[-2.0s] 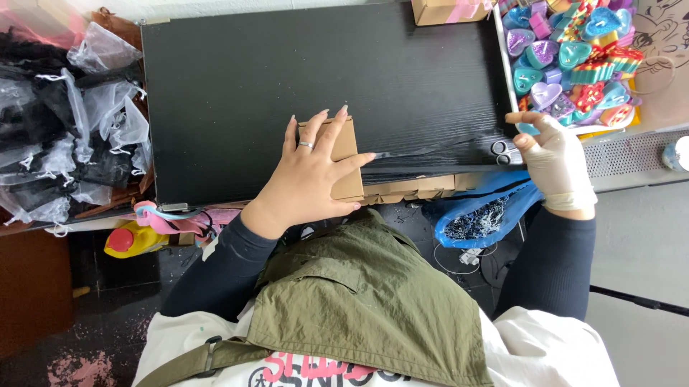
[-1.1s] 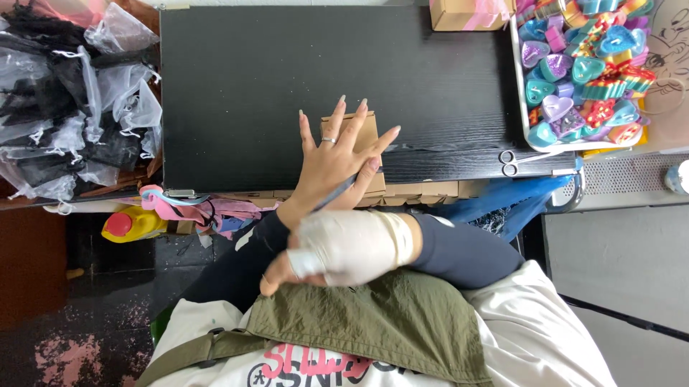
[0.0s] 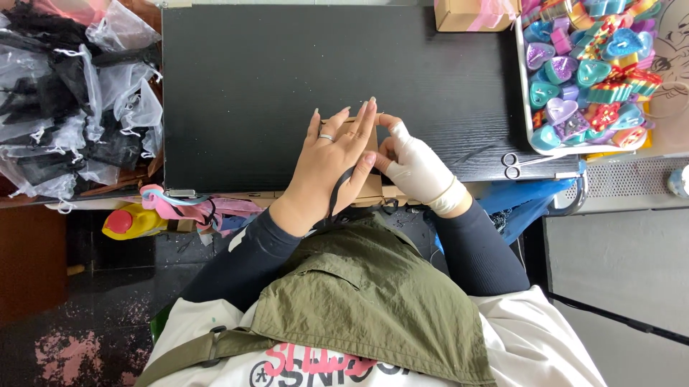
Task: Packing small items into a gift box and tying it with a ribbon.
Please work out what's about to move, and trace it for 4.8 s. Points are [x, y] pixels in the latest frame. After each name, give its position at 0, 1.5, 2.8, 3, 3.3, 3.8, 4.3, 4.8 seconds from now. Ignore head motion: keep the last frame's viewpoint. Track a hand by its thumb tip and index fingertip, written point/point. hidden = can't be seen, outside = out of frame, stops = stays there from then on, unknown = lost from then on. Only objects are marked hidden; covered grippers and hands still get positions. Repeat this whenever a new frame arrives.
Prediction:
small brown cardboard box: [351, 158] [385, 171] [399, 176] [452, 163] [464, 142] [384, 173] [354, 164] [351, 148]
thin black ribbon: [340, 187] [374, 177] [387, 179] [423, 187] [435, 181] [392, 188] [358, 177] [354, 152]
left hand: [375, 153]/[372, 100] [346, 171]/[359, 132] [341, 192]/[348, 162] [354, 207]/[352, 202] [380, 214]/[385, 216] [331, 176]/[348, 155] [342, 168]/[328, 137] [345, 146]/[298, 100]
right hand: [370, 157]/[375, 117] [406, 192]/[428, 175] [443, 183]/[424, 167] [453, 178]/[425, 178] [450, 168]/[424, 195] [430, 184]/[449, 148] [391, 184]/[415, 137] [393, 145]/[402, 120]

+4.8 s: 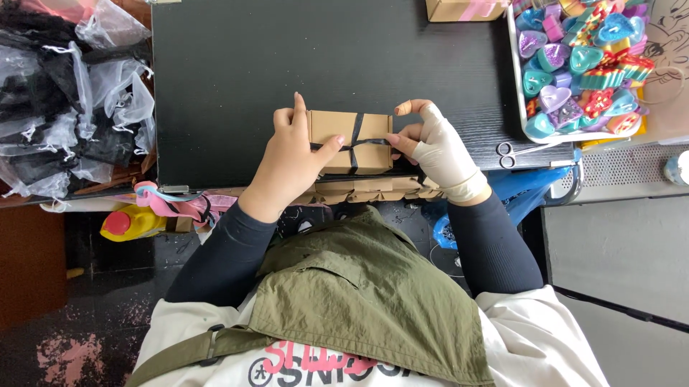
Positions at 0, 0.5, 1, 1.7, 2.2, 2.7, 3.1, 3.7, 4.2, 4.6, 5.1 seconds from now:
thin black ribbon: [352, 146] [355, 148] [356, 148] [352, 146] [356, 142] [356, 143] [356, 144] [359, 143] [366, 144] [365, 142] [370, 138]
left hand: [342, 140]/[295, 95] [347, 145]/[302, 111] [393, 191]/[391, 167] [255, 74]/[231, 26] [348, 129]/[349, 116] [349, 132]/[332, 118] [356, 139]/[342, 132] [356, 147]/[349, 142] [364, 150]/[357, 151] [366, 145]/[356, 150] [370, 141]/[360, 148]
right hand: [390, 137]/[399, 113] [390, 136]/[389, 122] [388, 138]/[387, 123] [389, 136]/[385, 125] [390, 136]/[387, 125] [392, 136]/[389, 125] [392, 135]/[388, 126] [405, 130]/[403, 113] [392, 157]/[409, 142] [368, 163]/[381, 138] [372, 159]/[386, 134]

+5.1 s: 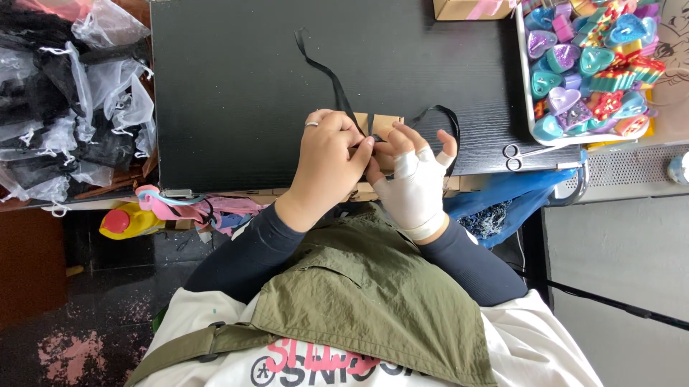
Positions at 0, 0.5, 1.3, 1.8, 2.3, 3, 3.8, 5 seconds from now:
small brown cardboard box: [364, 143] [366, 138] [376, 131] [370, 138] stops
thin black ribbon: [371, 138] [376, 132] [381, 136] [361, 147] [363, 146] [359, 152] [357, 153] [352, 152]
left hand: [371, 141]/[360, 148] [376, 137]/[368, 145] [405, 155]/[377, 129] [362, 175]/[351, 102] [337, 156]/[324, 168] [328, 148]/[318, 163] [310, 197]/[311, 206] [355, 158]/[333, 156]
right hand: [373, 159]/[388, 133] [382, 145]/[384, 128] [438, 147]/[438, 112] [379, 172]/[402, 134] [393, 140]/[396, 122] [397, 165]/[379, 162] [390, 166]/[371, 146] [406, 165]/[381, 140]

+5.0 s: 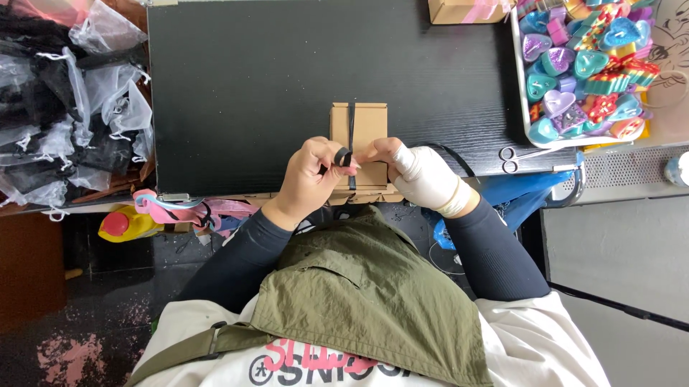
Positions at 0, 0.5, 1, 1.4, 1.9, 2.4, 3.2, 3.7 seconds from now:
small brown cardboard box: [358, 145] [358, 145] [358, 145] [358, 145] [358, 145] [358, 145] [367, 142] [374, 144]
thin black ribbon: [347, 157] [355, 163] [357, 164] [346, 149] [353, 162] [355, 150] [366, 156] [371, 161]
left hand: [349, 162]/[327, 161] [354, 164]/[343, 164] [345, 159]/[349, 158] [346, 156]/[333, 104] [352, 161]/[357, 157] [355, 153]/[351, 121] [315, 155]/[293, 123] [315, 170]/[298, 156]
right hand: [401, 169]/[375, 145] [398, 158]/[394, 138] [374, 128]/[376, 94] [348, 193]/[355, 157] [373, 152]/[404, 117] [362, 167]/[392, 125] [414, 149]/[437, 118] [442, 146]/[448, 117]

